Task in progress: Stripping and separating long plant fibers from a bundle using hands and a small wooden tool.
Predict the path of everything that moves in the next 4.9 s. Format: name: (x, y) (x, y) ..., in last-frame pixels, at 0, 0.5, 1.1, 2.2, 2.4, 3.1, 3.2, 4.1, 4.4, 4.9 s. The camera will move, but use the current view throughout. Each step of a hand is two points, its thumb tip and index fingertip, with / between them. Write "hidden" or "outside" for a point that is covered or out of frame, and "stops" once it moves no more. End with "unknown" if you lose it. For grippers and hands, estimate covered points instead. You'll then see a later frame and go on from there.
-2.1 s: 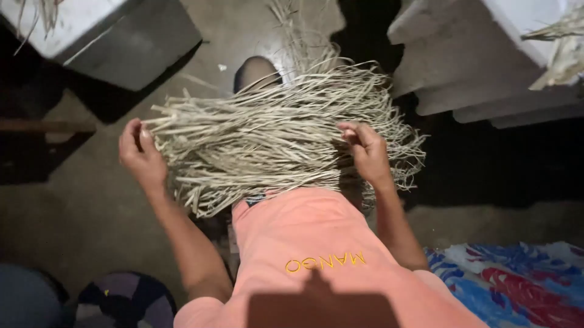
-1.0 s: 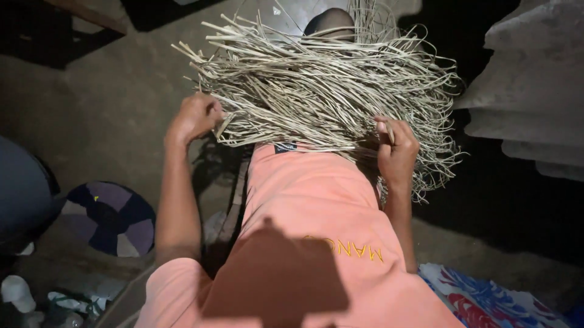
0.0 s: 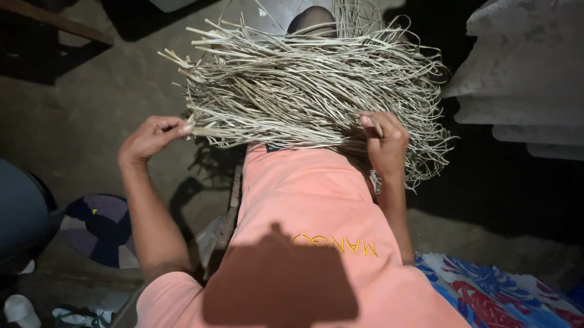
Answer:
flat wooden stick tool: (378, 129) (364, 148) (355, 136) (395, 122) (439, 153) (469, 179) (453, 167) (385, 70) (361, 85) (354, 120)
large bundle of dried plant fibers: (310, 93) (310, 93) (310, 93) (310, 93) (310, 93) (310, 93) (310, 93) (311, 100) (309, 103) (308, 105)
long split plant fiber strip: (278, 135) (284, 134) (316, 134) (400, 97) (347, 139) (315, 156) (307, 152) stops
left hand: (188, 131)/(189, 133) (187, 104)/(189, 99) (288, 133)/(298, 118) (325, 139)/(330, 136) (225, 146)/(228, 144) (183, 85)/(183, 83) (205, 85)/(213, 74) (207, 52)/(208, 43) (235, 81)/(248, 75) (220, 11)/outside
right hand: (363, 117)/(361, 119) (340, 146)/(335, 140) (332, 140)/(326, 129) (381, 98)/(377, 103) (447, 122)/(441, 132) (472, 151)/(463, 153) (469, 135)/(459, 130) (378, 71)/(377, 56) (358, 97)/(344, 74) (344, 125)/(332, 100)

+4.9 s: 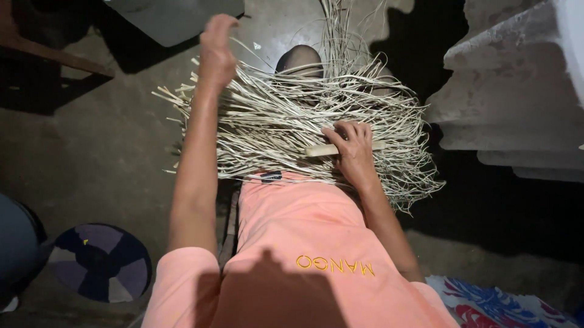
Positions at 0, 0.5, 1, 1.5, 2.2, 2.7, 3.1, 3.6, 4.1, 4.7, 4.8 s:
flat wooden stick tool: (345, 148) (346, 143) (347, 137) (345, 126) (349, 119) (350, 119) (351, 120) (314, 141) (362, 112) (363, 128) (369, 129)
small bunch of long fiber strands: hidden hidden hidden hidden hidden hidden (307, 112) (325, 115) (352, 101) (391, 85) (392, 83)
left hand: (220, 49)/(236, 25) (185, 86)/(196, 77) (186, 92)/(187, 85) (190, 83)/(189, 82) (189, 109)/(188, 101) (190, 91)/(169, 61) (213, 116)/(213, 116) (249, 123)/(253, 119) (244, 126)/(250, 123) (318, 130)/(327, 125) (318, 136)/(331, 129)
right hand: (335, 152)/(324, 129) (336, 146)/(325, 126) (343, 138)/(326, 120) (342, 121)/(334, 107) (350, 115)/(340, 108) (354, 117)/(340, 106) (349, 113)/(341, 109) (313, 140)/(296, 105) (351, 103)/(342, 99) (332, 119)/(338, 139) (347, 113)/(342, 131)

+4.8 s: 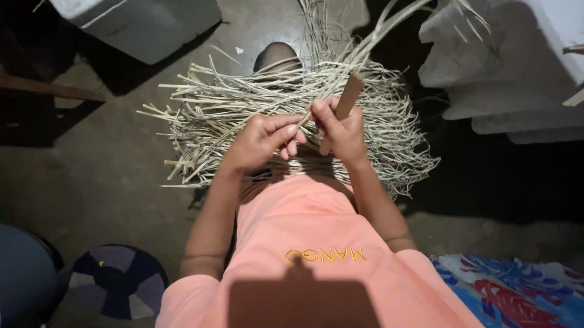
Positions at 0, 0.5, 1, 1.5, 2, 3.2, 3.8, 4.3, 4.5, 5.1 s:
flat wooden stick tool: (340, 113) (341, 111) (338, 113) (339, 114) (344, 112) (334, 114) (324, 113) (357, 53) (366, 32) (427, 37)
small bunch of long fiber strands: (354, 62) (343, 61) (342, 63) (342, 63) (351, 66) (353, 55) (345, 44) (308, 75) (286, 73) (266, 72)
left hand: (291, 129)/(304, 120) (293, 142)/(309, 122) (295, 133)/(309, 128) (298, 144)/(312, 131) (297, 128)/(309, 128) (294, 119)/(304, 128) (299, 123)/(302, 130) (196, 136)/(196, 130) (142, 149)/(137, 148) (62, 174)/(63, 165)
right hand: (315, 100)/(314, 119) (320, 96)/(315, 109) (316, 101)/(312, 112) (317, 101)/(311, 109) (320, 98)/(318, 105) (313, 101)/(310, 106) (305, 99)/(306, 106) (346, 28)/(335, 35) (354, 10)/(344, 14) (431, 9)/(424, 10)

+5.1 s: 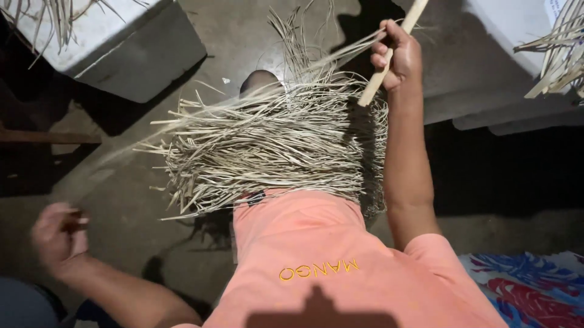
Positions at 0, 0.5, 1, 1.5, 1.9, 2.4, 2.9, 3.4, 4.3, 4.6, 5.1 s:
flat wooden stick tool: (392, 49) (320, 91) (336, 131) (359, 116) (335, 101) (345, 67) (286, 100) (375, 52) (312, 94) (309, 97) (391, 43)
small bunch of long fiber strands: (246, 98) (166, 85) (311, 41) (273, 42) (322, 52) (192, 112) (229, 72) (124, 132) (272, 47) (282, 48) (265, 33)
left hand: (63, 216)/(63, 208) (154, 142)/(160, 141) (221, 60)/(225, 53) (266, 91)/(273, 92) (301, 102)/(309, 108) (23, 203)/(23, 216) (246, 93)/(250, 96) (100, 130)/(108, 135) (275, 91)/(280, 89) (275, 95)/(285, 98) (245, 111)/(249, 122)
right hand: (392, 24)/(386, 26) (315, 98)/(307, 83) (331, 136)/(326, 130) (358, 123)/(346, 108) (309, 97)/(309, 94) (338, 45)/(329, 50) (268, 84)/(264, 91) (390, 12)/(383, 18) (303, 69)/(287, 78) (283, 85)/(288, 95) (388, 28)/(372, 32)

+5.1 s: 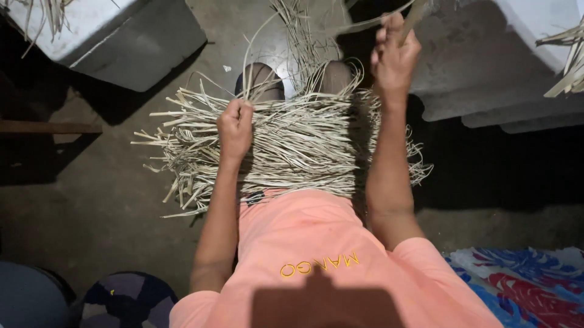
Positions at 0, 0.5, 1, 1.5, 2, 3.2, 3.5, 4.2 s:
flat wooden stick tool: (401, 35) (312, 86) (298, 101) (314, 91) (368, 58) (373, 63) (332, 100) (288, 107)
small bunch of long fiber strands: (269, 23) (287, 79) (304, 79) (309, 90) (331, 103) (336, 107) (286, 98) (294, 107)
left hand: (248, 104)/(252, 116) (287, 113)/(285, 123) (291, 125)/(294, 126) (301, 136)/(301, 142) (269, 184)/(272, 194) (272, 195)/(272, 206) (278, 156)/(281, 165) (292, 148)/(290, 166)
right hand: (399, 19)/(382, 23) (296, 77)/(288, 71) (279, 93)/(278, 89) (300, 73)/(293, 79) (367, 26)/(362, 47) (368, 36)/(362, 51) (314, 78)/(313, 70) (271, 99)/(268, 92)

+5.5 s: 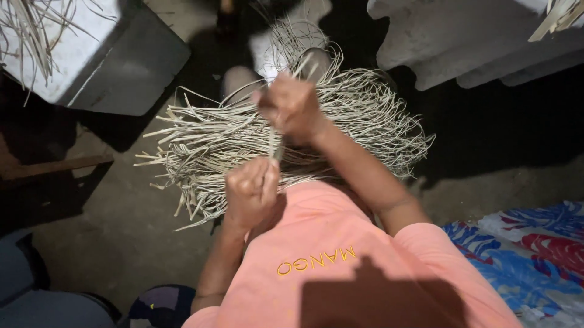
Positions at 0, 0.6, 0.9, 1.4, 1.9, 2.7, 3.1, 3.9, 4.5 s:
flat wooden stick tool: (276, 114) (277, 144) (271, 122) (315, 50) (271, 138) (283, 128) (271, 129) (301, 71) (297, 59)
small bunch of long fiber strands: (281, 114) (294, 96) (289, 96) (277, 90) (269, 102) (255, 101) (254, 100) (246, 96) (275, 101)
left hand: (273, 159)/(273, 175) (270, 156)/(264, 159) (274, 153)/(272, 164) (225, 183)/(233, 191) (251, 140)/(250, 148) (243, 146)/(253, 157) (253, 151)/(260, 163) (236, 159)/(243, 164) (255, 188)/(262, 200)
right hand: (257, 102)/(269, 107) (256, 132)/(256, 133) (254, 114)/(269, 123) (306, 13)/(314, 32) (247, 123)/(254, 129) (269, 105)/(259, 111) (245, 116)/(258, 134) (297, 47)/(289, 39) (282, 34)/(302, 23)

